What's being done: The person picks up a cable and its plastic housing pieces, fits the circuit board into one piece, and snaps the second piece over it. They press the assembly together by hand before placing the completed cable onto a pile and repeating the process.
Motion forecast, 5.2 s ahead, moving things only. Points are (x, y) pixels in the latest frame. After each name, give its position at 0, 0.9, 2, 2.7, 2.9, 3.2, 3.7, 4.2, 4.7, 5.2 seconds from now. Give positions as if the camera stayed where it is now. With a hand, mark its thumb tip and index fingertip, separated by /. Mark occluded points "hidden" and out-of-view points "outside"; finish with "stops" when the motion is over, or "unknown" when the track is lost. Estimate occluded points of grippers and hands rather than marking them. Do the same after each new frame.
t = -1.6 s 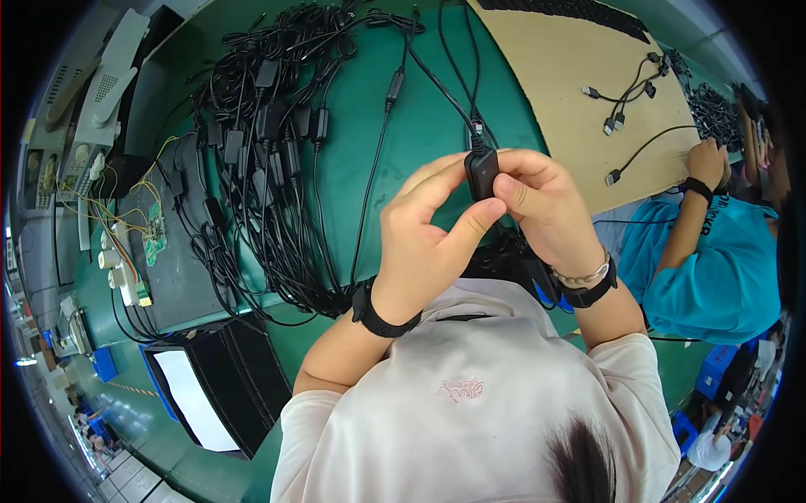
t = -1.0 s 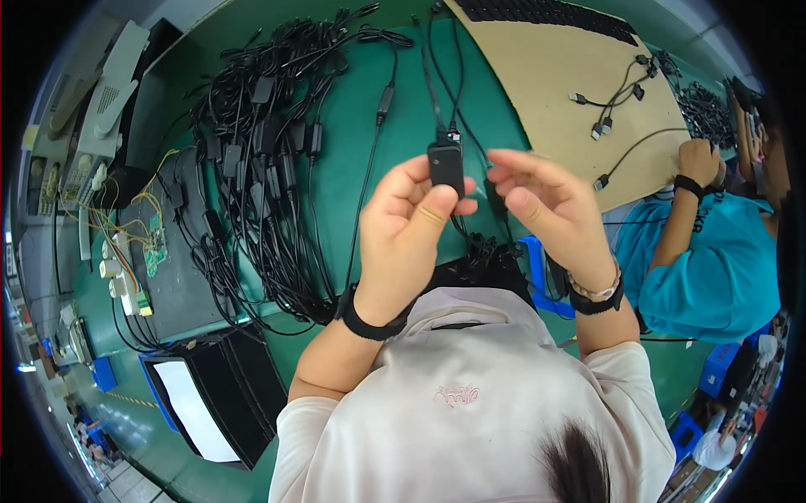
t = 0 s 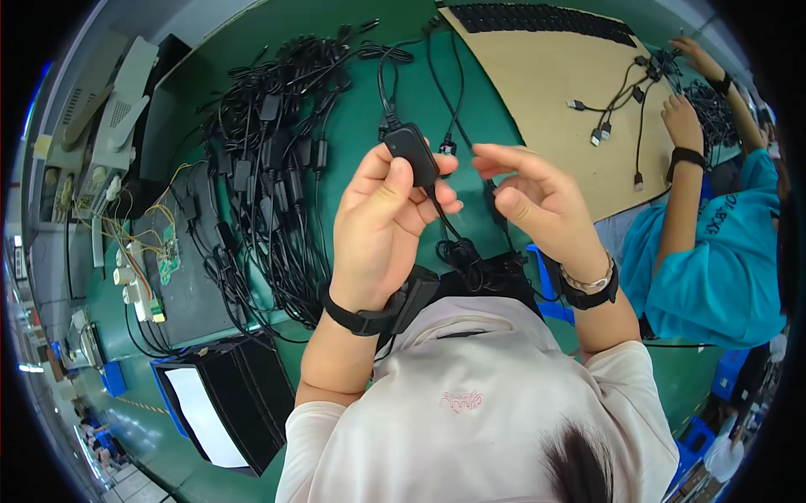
black cable with plastic housing: (412, 155) (428, 175) (169, 233) (207, 209) (216, 200) (220, 219) (220, 219) (276, 308) (338, 253) (408, 218)
black cable with exposed circuit board: (447, 148) (447, 148) (448, 166) (454, 164) (458, 170) (464, 164) (473, 151) (444, 173) stops
left hand: (402, 160)/(421, 149) (414, 172)/(441, 175) (156, 252)/(189, 205) (196, 194)/(218, 193) (197, 205)/(228, 184) (199, 226)/(231, 200) (201, 227)/(232, 200) (255, 335)/(296, 278) (314, 270)/(344, 230) (414, 238)/(407, 211)
right hand: (500, 194)/(487, 143) (482, 275)/(476, 254) (469, 202)/(456, 190) (466, 177)/(465, 168) (468, 177)/(465, 164) (465, 173)/(463, 157) (476, 163)/(469, 147) (478, 173)/(468, 151) (465, 202)/(445, 169) (425, 227)/(411, 198)

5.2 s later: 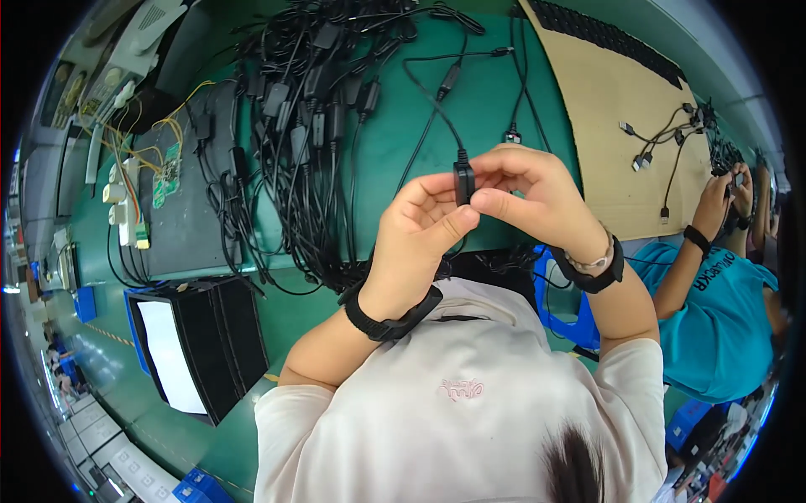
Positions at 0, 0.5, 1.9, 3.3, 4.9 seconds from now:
black cable with plastic housing: (463, 185) (454, 176) (436, 139) (494, 196) (510, 224)
black cable with exposed circuit board: (513, 137) (515, 147) (496, 41) stops
left hand: (467, 208)/(461, 178) (458, 192)/(457, 179) (436, 168)/(423, 121) (486, 216)/(487, 182) (505, 244)/(503, 204)
right hand: (481, 199)/(469, 166) (509, 195)/(510, 182) (496, 135)/(478, 106) (510, 207)/(499, 170) (512, 245)/(524, 191)

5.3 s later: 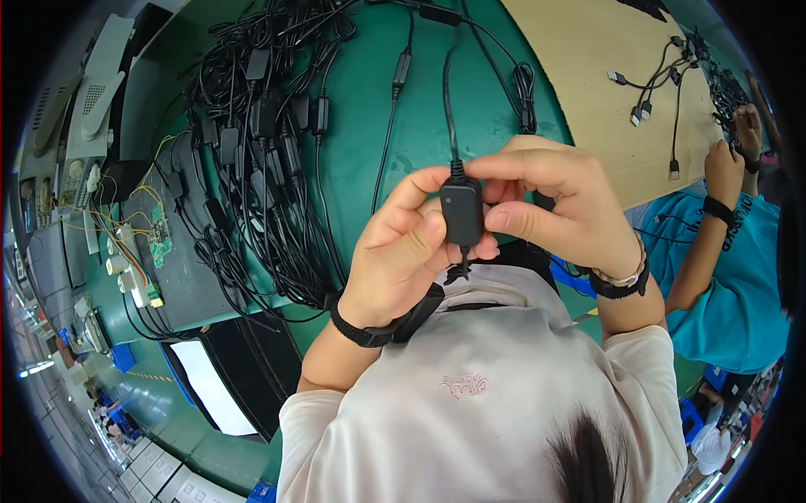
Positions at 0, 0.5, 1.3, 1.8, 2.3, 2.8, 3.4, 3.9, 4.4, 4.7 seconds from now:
black cable with plastic housing: (462, 211) (463, 225) (483, 246) (489, 233) (471, 228) (477, 234) (478, 237) (482, 241) (479, 235) (479, 232)
left hand: (434, 220)/(459, 170) (453, 241)/(465, 199) (482, 274)/(497, 239) (485, 265)/(492, 239) (464, 247)/(474, 210) (477, 277)/(480, 221) (468, 269)/(466, 238) (472, 276)/(468, 249) (474, 268)/(465, 244) (474, 262)/(463, 241)
right hand: (489, 228)/(480, 184) (497, 246)/(471, 263) (497, 250)/(469, 219) (489, 249)/(472, 226) (481, 245)/(464, 216) (490, 249)/(476, 218) (486, 262)/(467, 207) (491, 264)/(470, 216) (490, 257)/(470, 213) (487, 251)/(468, 210)

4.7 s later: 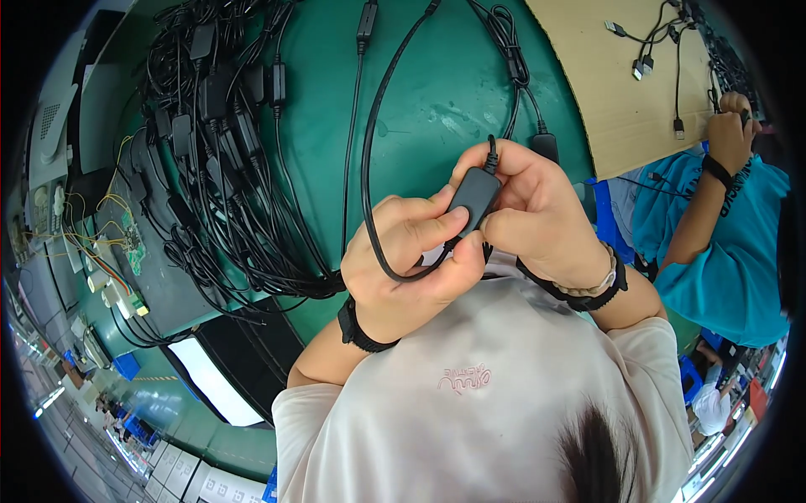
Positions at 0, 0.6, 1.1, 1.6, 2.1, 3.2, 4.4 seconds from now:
black cable with plastic housing: (472, 201) (464, 187) (466, 176) (465, 173) (466, 167) (454, 197) (456, 202)
left hand: (469, 235)/(455, 213) (464, 222)/(446, 204) (458, 215)/(441, 201) (453, 209)/(450, 191) (444, 206)/(435, 165) (457, 225)/(434, 170) (450, 234)/(442, 165)
right hand: (484, 223)/(458, 175) (480, 215)/(446, 154) (478, 205)/(445, 133) (474, 203)/(436, 141) (479, 174)/(447, 157) (463, 246)/(469, 189) (452, 248)/(461, 179)

